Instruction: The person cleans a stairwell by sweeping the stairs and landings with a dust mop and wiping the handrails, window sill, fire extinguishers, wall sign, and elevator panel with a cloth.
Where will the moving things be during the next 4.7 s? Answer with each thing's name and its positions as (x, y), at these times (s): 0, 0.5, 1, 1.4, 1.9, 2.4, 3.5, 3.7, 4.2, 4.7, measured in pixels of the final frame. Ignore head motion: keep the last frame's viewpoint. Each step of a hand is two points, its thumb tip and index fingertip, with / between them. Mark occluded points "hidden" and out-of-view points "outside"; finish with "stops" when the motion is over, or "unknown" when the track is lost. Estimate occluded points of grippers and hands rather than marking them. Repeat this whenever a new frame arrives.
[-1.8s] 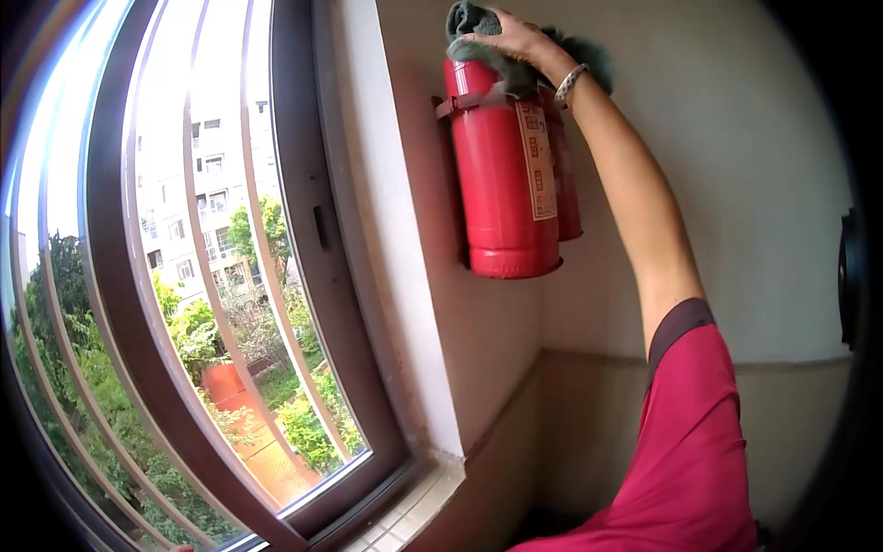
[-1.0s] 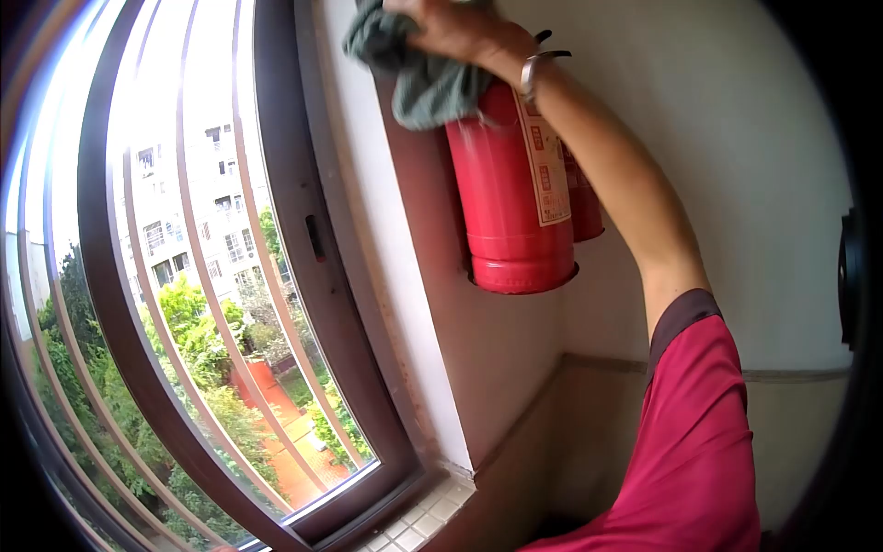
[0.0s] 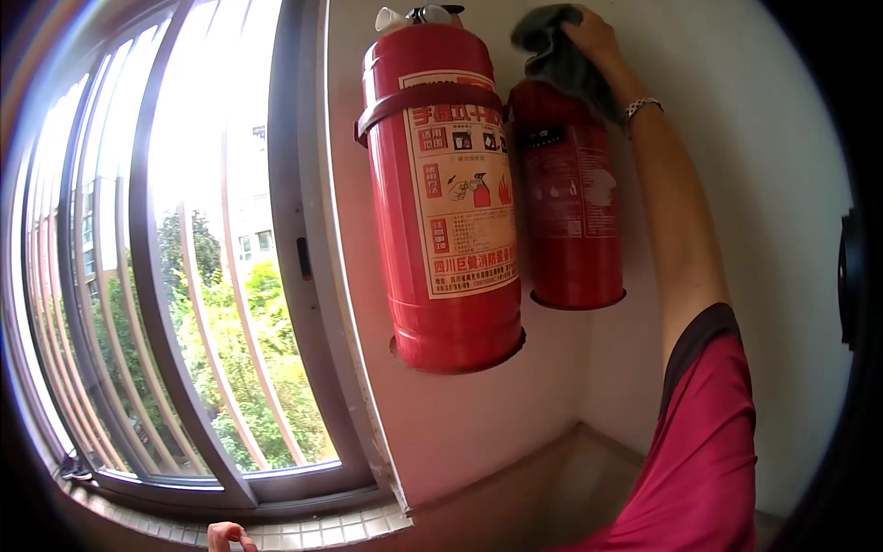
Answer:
gray-green cleaning cloth: (556, 55) (452, 47) (371, 401) outside hidden hidden hidden hidden hidden hidden
left hand: (241, 538)/(238, 528) outside unknown
right hand: (562, 19)/(571, 2) (484, 45)/(490, 30) unknown

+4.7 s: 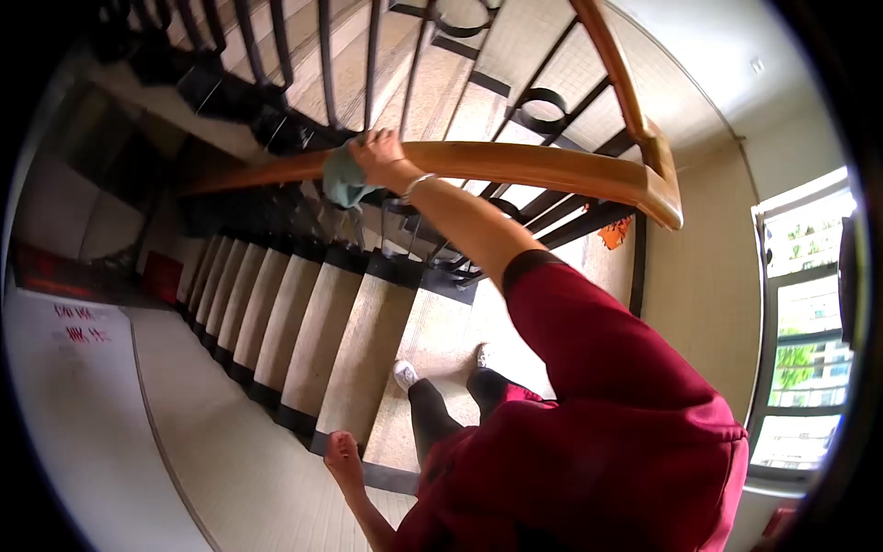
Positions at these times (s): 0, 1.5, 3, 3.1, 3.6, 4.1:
orange mop with wooden handle: (615, 230) (615, 230) (601, 199) (607, 199) (613, 205) (630, 253)
left hand: (351, 436)/(353, 439) (667, 210)/(666, 209) (703, 162)/(700, 161) (707, 170)/(704, 169) (669, 225)/(668, 227) (674, 280)/(673, 281)
right hand: (366, 178)/(353, 142) (702, 291)/(700, 283) (733, 236)/(733, 236) (746, 234)/(747, 232) (733, 253)/(733, 260) (707, 338)/(710, 343)

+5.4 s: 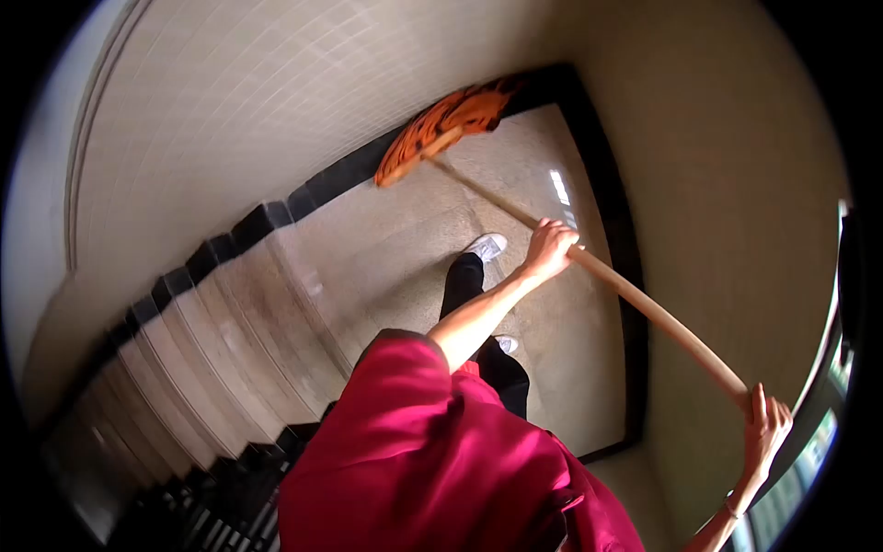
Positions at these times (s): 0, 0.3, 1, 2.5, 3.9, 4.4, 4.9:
orange mop with wooden handle: (433, 142) (300, 194) (623, 320) outside (666, 491) (679, 544) outside
left hand: (577, 247)/(567, 246) (436, 233)/(433, 238) (696, 363)/(692, 362) outside (621, 460)/(623, 457) (618, 524)/(620, 520) outside
right hand: (756, 403)/(761, 388) (686, 199)/(686, 188) (776, 493)/(781, 484) outside (628, 548)/(631, 547) outside outside

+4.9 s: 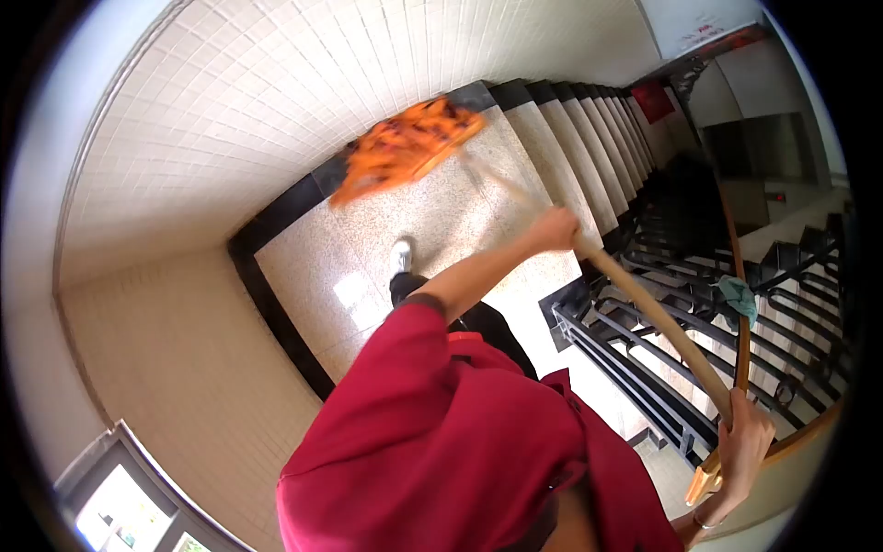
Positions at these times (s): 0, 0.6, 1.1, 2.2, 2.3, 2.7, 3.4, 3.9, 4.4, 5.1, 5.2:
gray-green cleaning cloth: (738, 297) (738, 297) (738, 297) (738, 297) (738, 297) (742, 279) (733, 226) (728, 205) (726, 187) hidden hidden
orange mop with wooden handle: (414, 149) (378, 83) (213, 203) (562, 148) (586, 135) (587, 127) (591, 102) (585, 106) (610, 150) (618, 130) (619, 122)
left hand: (571, 237)/(569, 236) (504, 179)/(505, 176) (297, 254)/(293, 253) (588, 111)/(578, 108) (611, 107)/(603, 104) (605, 94)/(601, 91) (594, 112)/(587, 108) (587, 118)/(584, 116) (611, 152)/(610, 145) (624, 130)/(626, 130) (610, 120)/(611, 120)
right hand: (732, 420)/(738, 401) (726, 357)/(724, 304) (357, 155)/(354, 146) (757, 331)/(766, 330) (758, 327)/(771, 326) (743, 289)/(753, 288) (735, 234)/(744, 234) (729, 210)/(736, 213) (728, 189)/(731, 189) (694, 114)/(686, 106) (691, 97)/(686, 92)

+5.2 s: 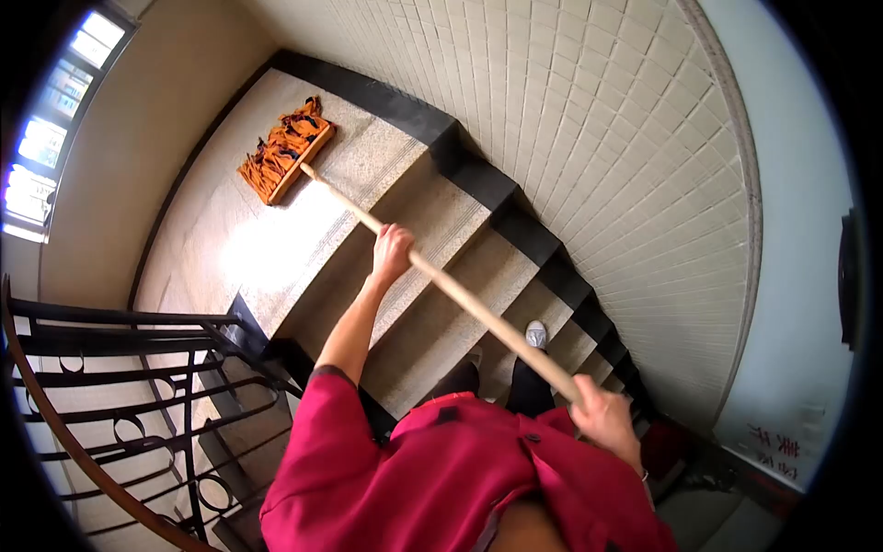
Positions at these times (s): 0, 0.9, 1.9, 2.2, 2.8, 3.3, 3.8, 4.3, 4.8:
orange mop with wooden handle: (292, 159) (362, 165) (321, 243) (451, 203) (299, 399) (420, 378) (545, 279) (479, 328) (431, 477)
left hand: (414, 248)/(410, 247) (534, 219)/(530, 217) (510, 226)/(504, 230) (618, 269)/(615, 267) (381, 357)/(380, 363) (500, 338)/(494, 349) (624, 353)/(624, 351) (586, 356)/(583, 355) (464, 420)/(462, 433)
right hand: (580, 404)/(580, 381) (797, 353)/(799, 330) (842, 282)/(843, 262) unknown

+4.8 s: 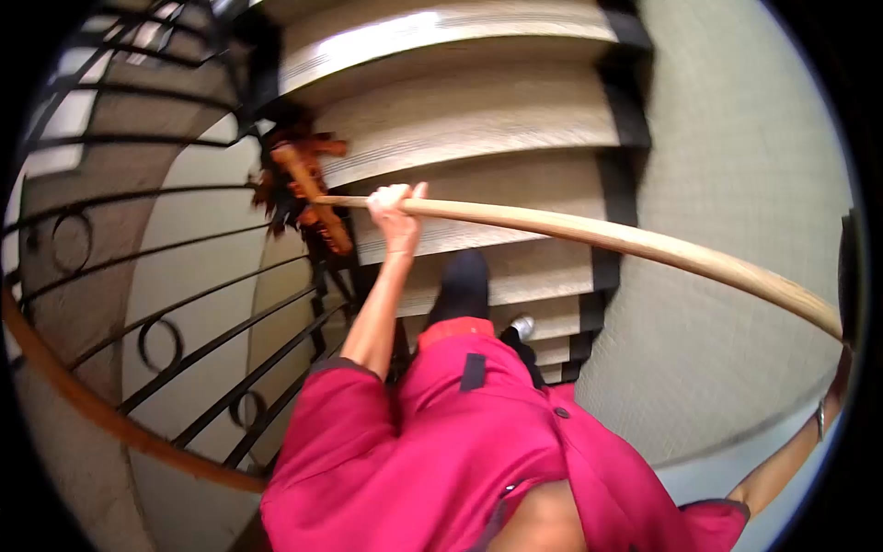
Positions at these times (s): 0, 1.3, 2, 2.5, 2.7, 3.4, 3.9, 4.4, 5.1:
orange mop with wooden handle: (304, 190) (712, 83) (472, 24) (338, 232) (407, 235) (663, 297) (524, 251) (459, 390) (626, 357)
left hand: (426, 186)/(408, 206) (631, 325)/(636, 311) (613, 238)/(614, 235) (486, 288)/(482, 282) (559, 352)/(556, 346) (660, 367)/(658, 363) (612, 351)/(608, 348) (485, 348)/(471, 357) (615, 406)/(620, 404)

